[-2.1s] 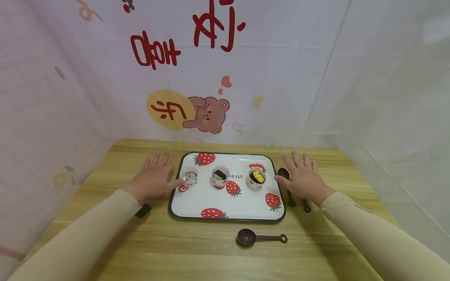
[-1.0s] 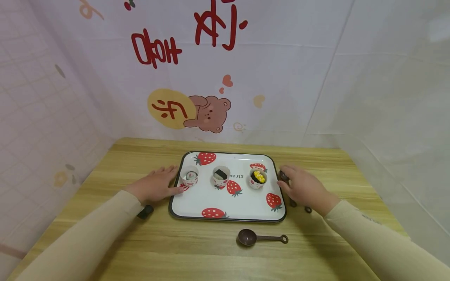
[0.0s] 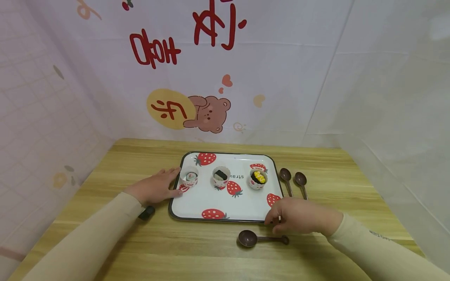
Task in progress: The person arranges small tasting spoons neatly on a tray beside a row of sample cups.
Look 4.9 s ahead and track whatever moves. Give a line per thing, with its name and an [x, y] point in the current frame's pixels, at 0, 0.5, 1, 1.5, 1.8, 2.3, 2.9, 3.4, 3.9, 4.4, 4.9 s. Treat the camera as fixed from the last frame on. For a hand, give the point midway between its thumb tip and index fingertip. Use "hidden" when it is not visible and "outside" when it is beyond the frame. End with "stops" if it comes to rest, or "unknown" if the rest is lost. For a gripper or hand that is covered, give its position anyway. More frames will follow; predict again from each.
dark brown plastic spoon: [262, 239] [262, 239] [262, 239] [261, 239] [260, 238] [260, 239] [257, 237] [250, 214] [244, 199] [238, 188] [233, 184]
right hand: [271, 231] [272, 239] [274, 243] [273, 245] [273, 245] [273, 245] [271, 244] [263, 226] [255, 212] [248, 204] [241, 200]

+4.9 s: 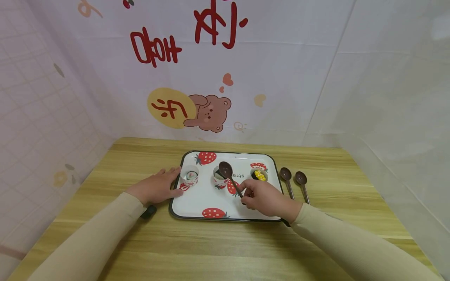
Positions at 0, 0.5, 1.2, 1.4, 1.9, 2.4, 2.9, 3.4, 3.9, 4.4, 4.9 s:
dark brown plastic spoon: [233, 183] [226, 180] [215, 178] [214, 177] [211, 177] [209, 178] [207, 180] stops
right hand: [241, 199] [234, 199] [222, 197] [219, 196] [214, 197] [211, 197] [209, 198] [208, 199] [207, 200] [205, 202] [205, 204]

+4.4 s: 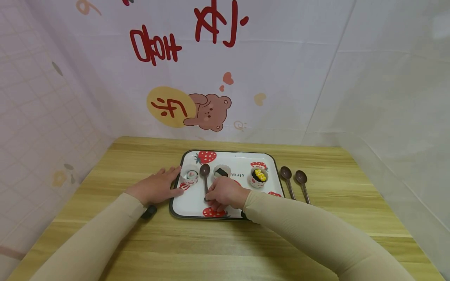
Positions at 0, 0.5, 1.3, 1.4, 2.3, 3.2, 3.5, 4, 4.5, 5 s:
right hand: [206, 202] [205, 203] [208, 202] [208, 201] [224, 187] [255, 170] [261, 168] [271, 168] [281, 170] [291, 173]

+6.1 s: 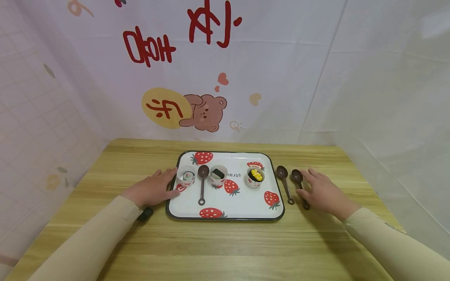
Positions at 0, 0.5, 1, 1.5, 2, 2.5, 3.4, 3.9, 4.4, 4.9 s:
dark brown plastic spoon: [300, 187] [300, 187] [300, 187] [299, 187] [300, 187] [300, 187] [300, 186] [302, 183] [300, 175] [296, 172]
right hand: [300, 182] [302, 189] [302, 195] [304, 202] [304, 203] [305, 201] [306, 200] [307, 197] [305, 190] [300, 188]

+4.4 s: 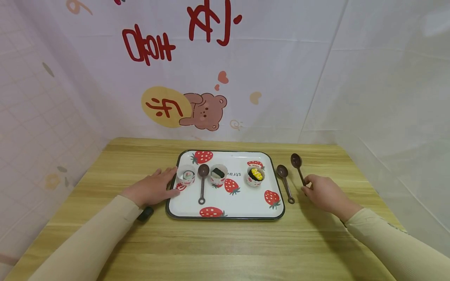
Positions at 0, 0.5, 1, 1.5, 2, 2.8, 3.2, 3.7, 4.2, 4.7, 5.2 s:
dark brown plastic spoon: [301, 174] [297, 171] [290, 170] [282, 169] [276, 169] [265, 172] [259, 172] [254, 172] [247, 175] [243, 175] [239, 178]
right hand: [305, 190] [300, 187] [293, 185] [285, 187] [278, 187] [267, 190] [262, 191] [256, 193] [251, 196] [247, 197] [244, 198]

